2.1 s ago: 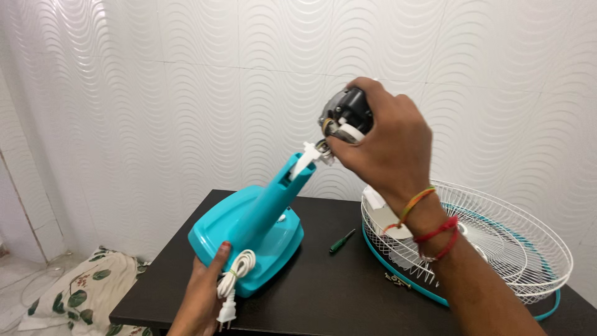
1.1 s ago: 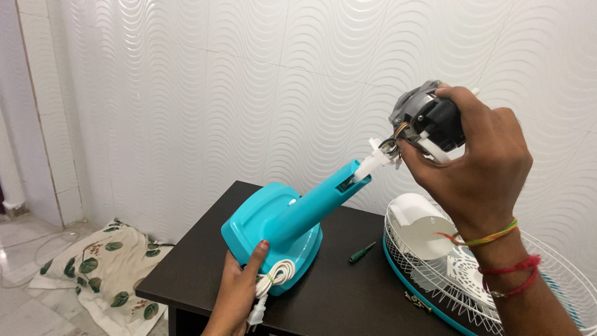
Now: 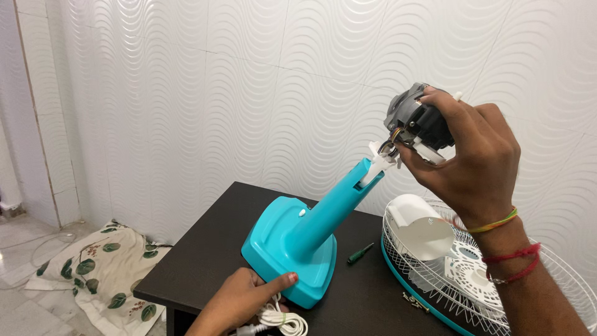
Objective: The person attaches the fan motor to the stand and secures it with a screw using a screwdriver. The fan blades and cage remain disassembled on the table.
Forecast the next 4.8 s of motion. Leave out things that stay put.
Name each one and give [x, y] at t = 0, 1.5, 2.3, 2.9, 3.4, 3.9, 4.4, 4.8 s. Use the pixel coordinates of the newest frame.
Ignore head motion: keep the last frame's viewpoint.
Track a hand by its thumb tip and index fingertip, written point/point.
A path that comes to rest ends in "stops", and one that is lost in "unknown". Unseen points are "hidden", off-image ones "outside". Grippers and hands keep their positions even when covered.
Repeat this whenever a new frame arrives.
grey fan motor: [420, 118] [340, 100] [326, 98] [347, 101] [343, 101] stops
left hand: [293, 281]/[273, 306] [273, 267]/[254, 250] [351, 147]/[338, 147] [365, 147]/[350, 154] stops
right hand: [399, 141]/[425, 99] [348, 121]/[344, 75] [336, 115]/[329, 88] [387, 124]/[403, 96] [431, 315]/[435, 312] [418, 317]/[421, 307] [418, 318]/[422, 309] [414, 318]/[416, 310]

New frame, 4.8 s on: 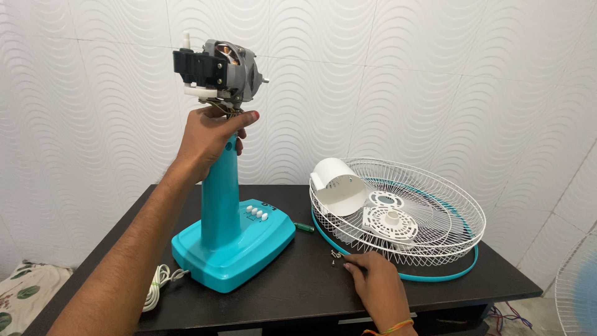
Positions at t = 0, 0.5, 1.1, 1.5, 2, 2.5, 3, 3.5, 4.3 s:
grey fan motor: [222, 72] [224, 73] [223, 71] [223, 72] [224, 72] [206, 75] [198, 74] stops
long metal bolt: hidden [337, 254] [343, 259] [336, 261] [346, 260] [349, 268] [343, 258] [290, 229] [225, 160]
left hand: [256, 118]/[246, 125] [255, 118]/[246, 126] [255, 118]/[246, 125] [256, 118]/[245, 125] [255, 116]/[245, 126] [243, 116]/[237, 125] [234, 115]/[234, 125] stops
right hand: [347, 266]/[348, 259] [342, 257]/[341, 252] [349, 265]/[349, 262] [341, 269]/[338, 263] [349, 268]/[355, 269] [357, 271]/[360, 272] [350, 258]/[353, 254] [298, 238]/[298, 230] [229, 172]/[228, 161]

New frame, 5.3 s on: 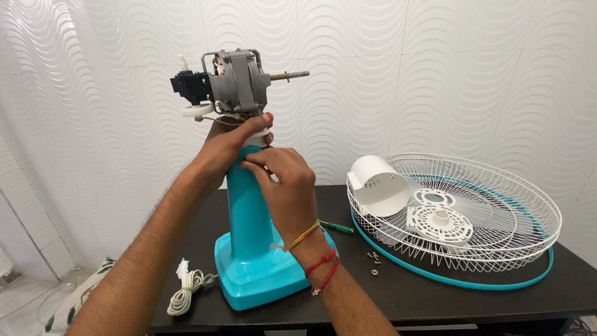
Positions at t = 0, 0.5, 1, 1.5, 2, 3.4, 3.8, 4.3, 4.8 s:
left hand: [269, 119]/[266, 130] [268, 119]/[267, 128] [268, 120]/[267, 129] [270, 121]/[267, 128] [271, 119]/[268, 126] [271, 116]/[271, 125] stops
right hand: [247, 164]/[247, 159] [246, 165]/[248, 160] [249, 167]/[249, 159] [254, 169]/[254, 163] [258, 178]/[259, 169] [251, 161]/[252, 154] [253, 159]/[263, 155] [255, 159]/[257, 151] [254, 159]/[253, 159]

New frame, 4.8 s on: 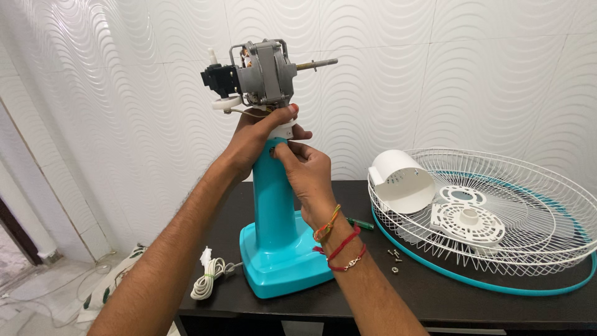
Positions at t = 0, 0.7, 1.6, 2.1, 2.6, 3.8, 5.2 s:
turquoise fan stand: [276, 229] [276, 227] [276, 231] [278, 231] [278, 231] [265, 230] [251, 270]
grey fan motor: [259, 74] [264, 74] [300, 87] [313, 95] [313, 98] [303, 105] [287, 115]
long metal bolt: [272, 150] [273, 150] [272, 152] [273, 151] [269, 150] [246, 146] hidden
left hand: [292, 110]/[295, 114] [293, 116]/[296, 116] [268, 114]/[292, 129] [264, 125]/[280, 149] [258, 142]/[270, 156] [233, 132]/[263, 147] [280, 168]/[269, 132]
right hand: [275, 152]/[274, 153] [288, 145]/[297, 130] [360, 110]/[353, 112] [365, 131]/[358, 128] [366, 137]/[361, 132] [328, 167]/[320, 159] [231, 185]/[245, 155]

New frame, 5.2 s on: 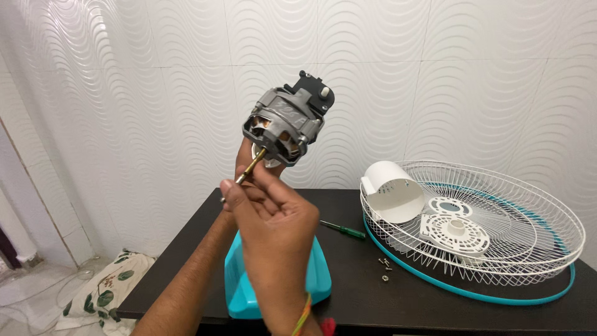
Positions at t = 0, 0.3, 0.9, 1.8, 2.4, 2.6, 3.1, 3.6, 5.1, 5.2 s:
turquoise fan stand: [244, 273] [305, 260] [250, 288] [281, 245] [283, 238] stops
grey fan motor: [285, 121] [281, 124] [275, 124] [256, 112] [278, 77] [276, 75] [285, 77] [283, 81] stops
left hand: [275, 172]/[265, 137] [265, 176]/[274, 164] [296, 191]/[301, 162] [298, 162]/[292, 158] [304, 172]/[305, 151] [305, 174]/[306, 150] [289, 160]/[294, 135] [296, 119]/[298, 116] stops
right hand: [230, 187]/[243, 158] [214, 190]/[237, 157] [222, 203]/[252, 161] [254, 156]/[253, 82] [253, 108]/[284, 49] [251, 105]/[286, 50] [255, 98]/[297, 53] [262, 106]/[293, 47] [383, 276]/[389, 274] [378, 272]/[385, 272]

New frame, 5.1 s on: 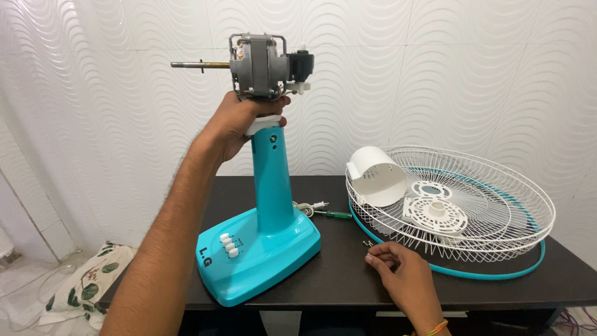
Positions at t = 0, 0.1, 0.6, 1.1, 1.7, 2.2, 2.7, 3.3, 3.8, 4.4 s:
grey fan motor: [263, 66] [264, 66] [269, 68] [269, 66] [268, 68] [268, 67] [270, 68] [275, 66] stops
small metal nut: [368, 256] [366, 252] [288, 165] [273, 138] [271, 142] [275, 140] [277, 139] [280, 142] stops
left hand: [283, 105]/[283, 101] [284, 105]/[284, 102] [285, 105]/[286, 102] [285, 105]/[289, 100] [285, 103]/[288, 100] [287, 103]/[289, 99] [288, 103]/[291, 98] [294, 105]/[297, 99] stops
right hand: [366, 259]/[372, 256] [362, 255]/[368, 255] [292, 169]/[297, 161] [272, 145]/[280, 136] [272, 151]/[274, 142] [278, 148]/[280, 138] [280, 145]/[284, 137] [284, 147]/[288, 141] [286, 146]/[291, 148] [284, 148]/[287, 144]

